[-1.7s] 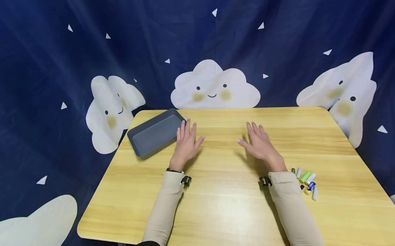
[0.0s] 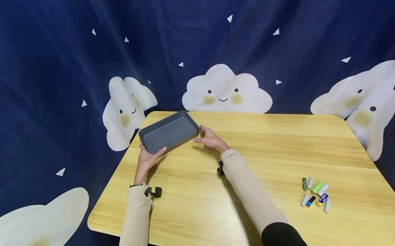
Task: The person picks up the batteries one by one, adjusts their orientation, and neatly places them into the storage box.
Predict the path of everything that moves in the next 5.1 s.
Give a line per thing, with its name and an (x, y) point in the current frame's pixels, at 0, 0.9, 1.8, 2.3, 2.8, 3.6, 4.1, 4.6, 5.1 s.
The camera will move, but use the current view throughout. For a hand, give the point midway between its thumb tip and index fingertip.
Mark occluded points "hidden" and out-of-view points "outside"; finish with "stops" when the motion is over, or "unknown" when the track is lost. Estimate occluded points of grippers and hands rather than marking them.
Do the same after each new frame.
dark gray storage box: (169, 132) (175, 134) (189, 134) (200, 134) (213, 134) (230, 135) (235, 135) stops
left hand: (151, 145) (156, 146) (171, 144) (181, 142) (194, 140) (209, 139) (213, 140) stops
right hand: (196, 132) (194, 137) (210, 136) (220, 137) (234, 139) (252, 142) (258, 144) stops

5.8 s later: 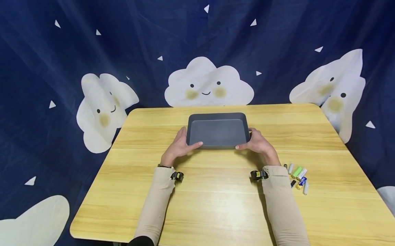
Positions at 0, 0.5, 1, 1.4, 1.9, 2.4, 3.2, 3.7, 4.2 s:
right hand: (241, 139) (240, 140) (241, 141) (241, 142) (241, 141) (242, 141) (248, 140) (279, 138) (294, 154)

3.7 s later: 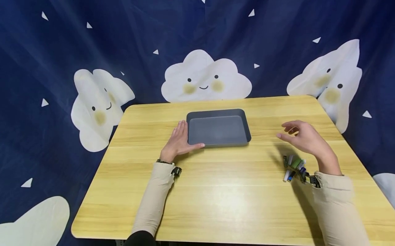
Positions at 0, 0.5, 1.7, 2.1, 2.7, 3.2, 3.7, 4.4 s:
dark green battery: (285, 161) (285, 161) (286, 161) (286, 161) (279, 150) (268, 143) (254, 136) (229, 129)
right hand: (278, 131) (293, 147) (284, 164) (284, 164) (279, 152) (268, 145) (253, 137) (229, 131)

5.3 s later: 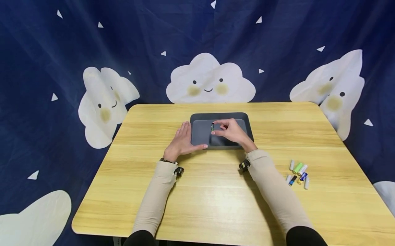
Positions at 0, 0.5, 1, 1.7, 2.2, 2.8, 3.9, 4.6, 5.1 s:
dark green battery: (212, 127) (205, 128) (201, 130) (196, 133) (194, 133) stops
right hand: (211, 128) (204, 128) (200, 131) (195, 133) (193, 133) (193, 132) (227, 123) (267, 131) (285, 150)

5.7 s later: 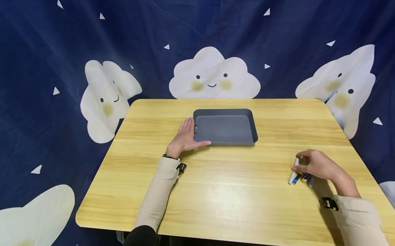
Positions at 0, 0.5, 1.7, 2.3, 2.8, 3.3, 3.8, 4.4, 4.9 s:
white battery: (297, 163) (296, 163) (284, 148) (273, 139) (257, 130) (237, 125) (224, 123) (211, 123) (204, 125)
right hand: (293, 163) (293, 167) (283, 149) (272, 140) (256, 132) (236, 126) (222, 124) (209, 123) (202, 125)

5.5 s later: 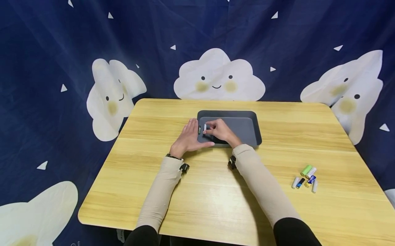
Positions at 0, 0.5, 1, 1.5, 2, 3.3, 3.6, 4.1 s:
right hand: (203, 128) (201, 129) (200, 129) (200, 128) (210, 120) (284, 126) (299, 137) (305, 158)

